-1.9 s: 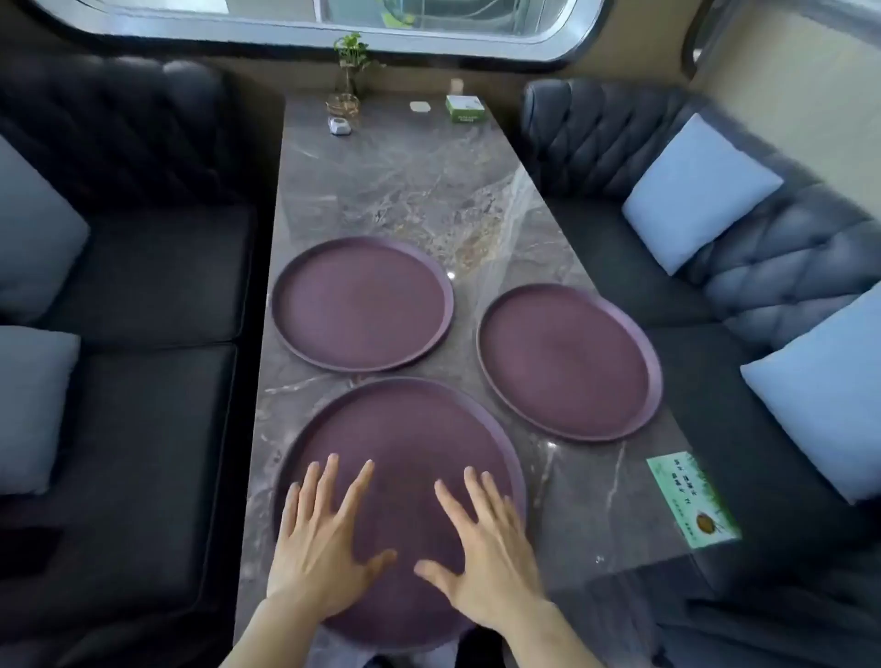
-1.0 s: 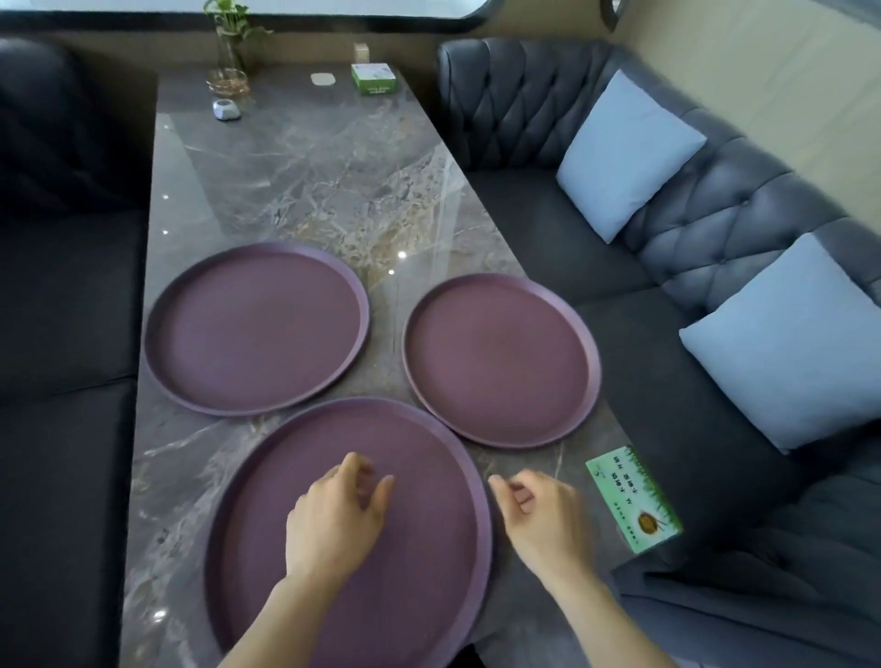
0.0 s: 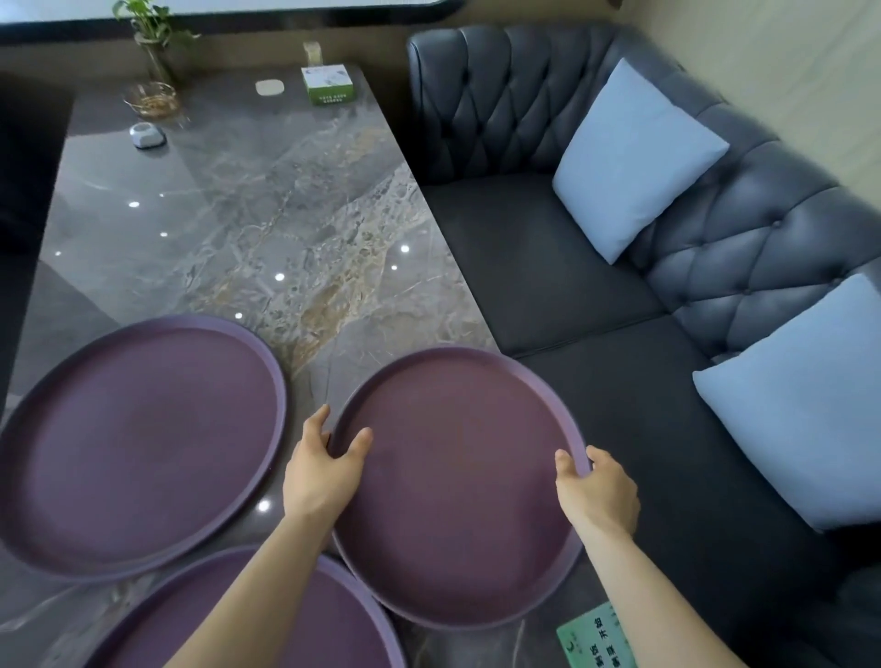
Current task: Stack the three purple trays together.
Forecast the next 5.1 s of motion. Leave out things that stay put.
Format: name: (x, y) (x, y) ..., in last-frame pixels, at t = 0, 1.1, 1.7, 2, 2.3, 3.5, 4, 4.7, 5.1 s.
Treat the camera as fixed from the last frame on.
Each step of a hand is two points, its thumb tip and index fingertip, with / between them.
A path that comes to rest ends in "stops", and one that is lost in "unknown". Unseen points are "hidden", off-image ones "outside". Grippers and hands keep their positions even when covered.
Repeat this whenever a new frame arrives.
round purple tray: (458, 486) outside outside outside (310, 650) (310, 650) (310, 650) hidden hidden
round purple tray: (140, 445) (140, 445) (140, 445) (140, 445) (140, 445) (141, 441) (107, 509) outside outside
left hand: (367, 426)/(325, 403) outside outside outside outside outside outside outside outside
right hand: (562, 451)/(591, 449) outside outside outside outside (191, 371)/(251, 340) (176, 426)/(246, 392) outside outside

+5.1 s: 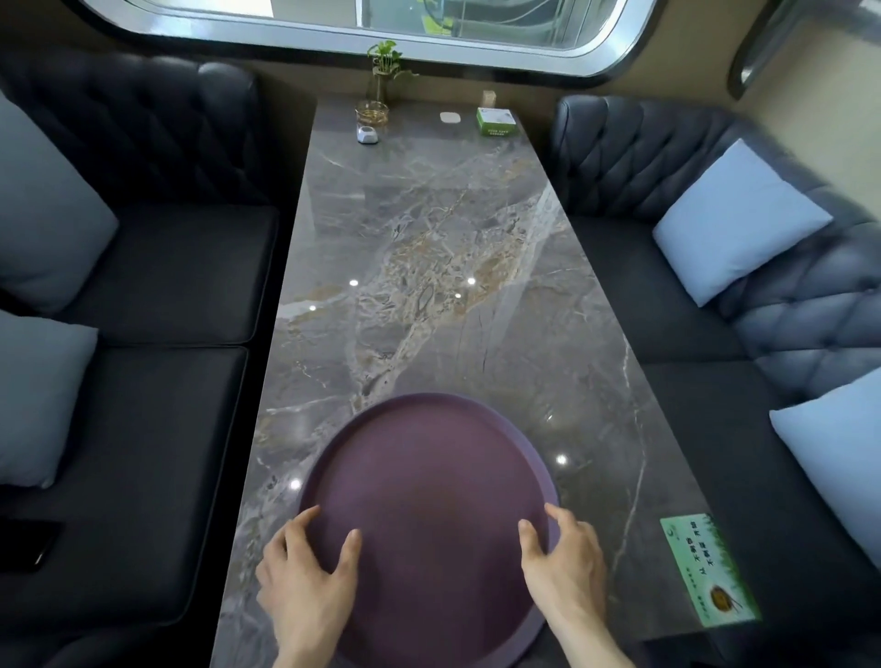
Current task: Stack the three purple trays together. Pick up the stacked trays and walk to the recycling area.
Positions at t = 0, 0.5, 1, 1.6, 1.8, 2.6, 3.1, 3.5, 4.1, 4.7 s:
round purple tray: (428, 537) (431, 541) (435, 499) (434, 480) (432, 481) (433, 481) (433, 481) (434, 483) (431, 490) (395, 374)
left hand: (360, 536)/(320, 514) (355, 545)/(320, 518) (365, 503)/(330, 481) (392, 522)/(346, 477) (392, 522)/(347, 478) (441, 573)/(406, 472) (399, 519)/(388, 483) (338, 455)/(295, 449) (337, 471)/(314, 452) (246, 337)/(217, 308)
right hand: (524, 522)/(548, 503) (515, 532)/(546, 513) (518, 475)/(549, 463) (511, 473)/(546, 454) (509, 477)/(545, 450) (462, 579)/(489, 459) (471, 515)/(492, 463) (523, 454)/(555, 434) (518, 462)/(551, 456) (534, 340)/(561, 327)

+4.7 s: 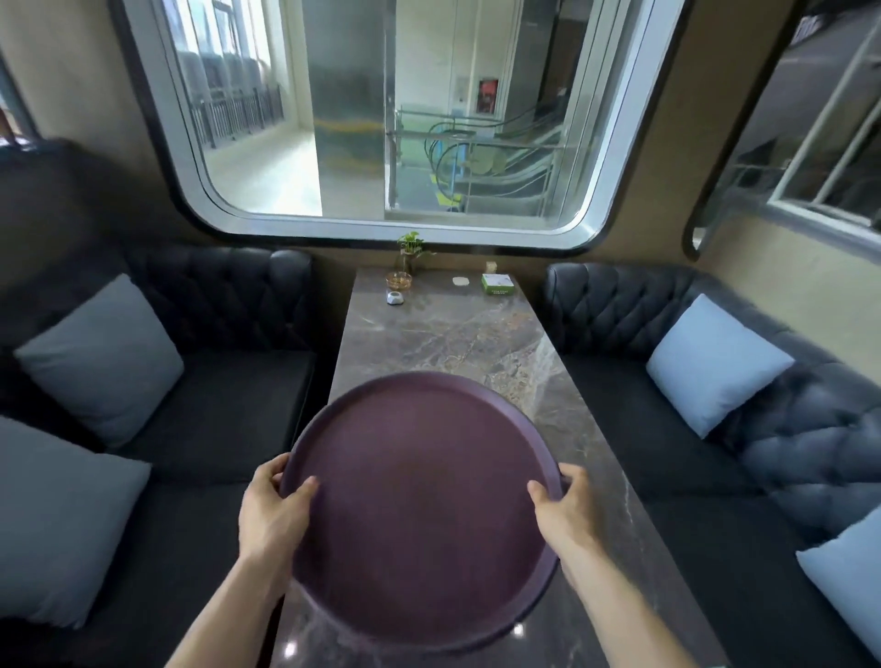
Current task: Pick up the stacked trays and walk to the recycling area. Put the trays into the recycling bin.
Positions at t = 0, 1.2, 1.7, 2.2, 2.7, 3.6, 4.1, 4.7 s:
round purple tray: (423, 510) (797, 513) hidden hidden hidden hidden hidden hidden
left hand: (316, 480)/(295, 457) (596, 433)/(559, 366) outside unknown
right hand: (530, 481)/(551, 469) outside unknown

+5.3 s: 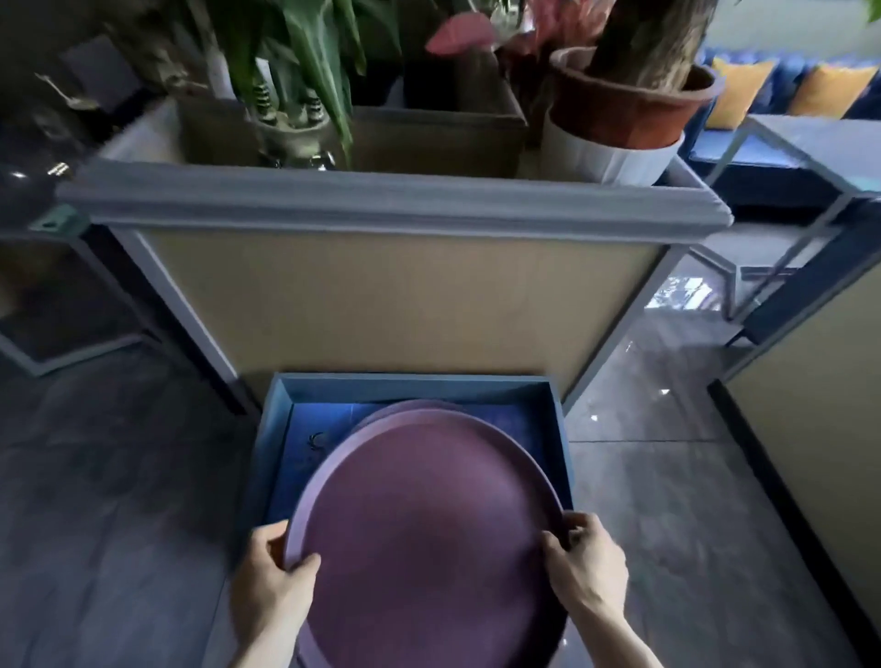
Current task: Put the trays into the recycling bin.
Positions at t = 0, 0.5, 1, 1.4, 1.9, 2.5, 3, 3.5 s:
round purple tray: (428, 548) (418, 520) (421, 508) stops
left hand: (321, 563)/(296, 531) (330, 520)/(307, 498) (326, 509)/(316, 488) (325, 506)/(312, 489) (325, 507)/(313, 492) (330, 503)/(310, 467) (413, 570)/(394, 467) (419, 552)/(396, 461)
right hand: (543, 535)/(559, 523) (533, 508)/(527, 487) (534, 497)/(528, 484) (528, 496)/(526, 485) (530, 497)/(526, 490) (529, 496)/(530, 478) (445, 568)/(456, 467) (441, 546)/(458, 461)

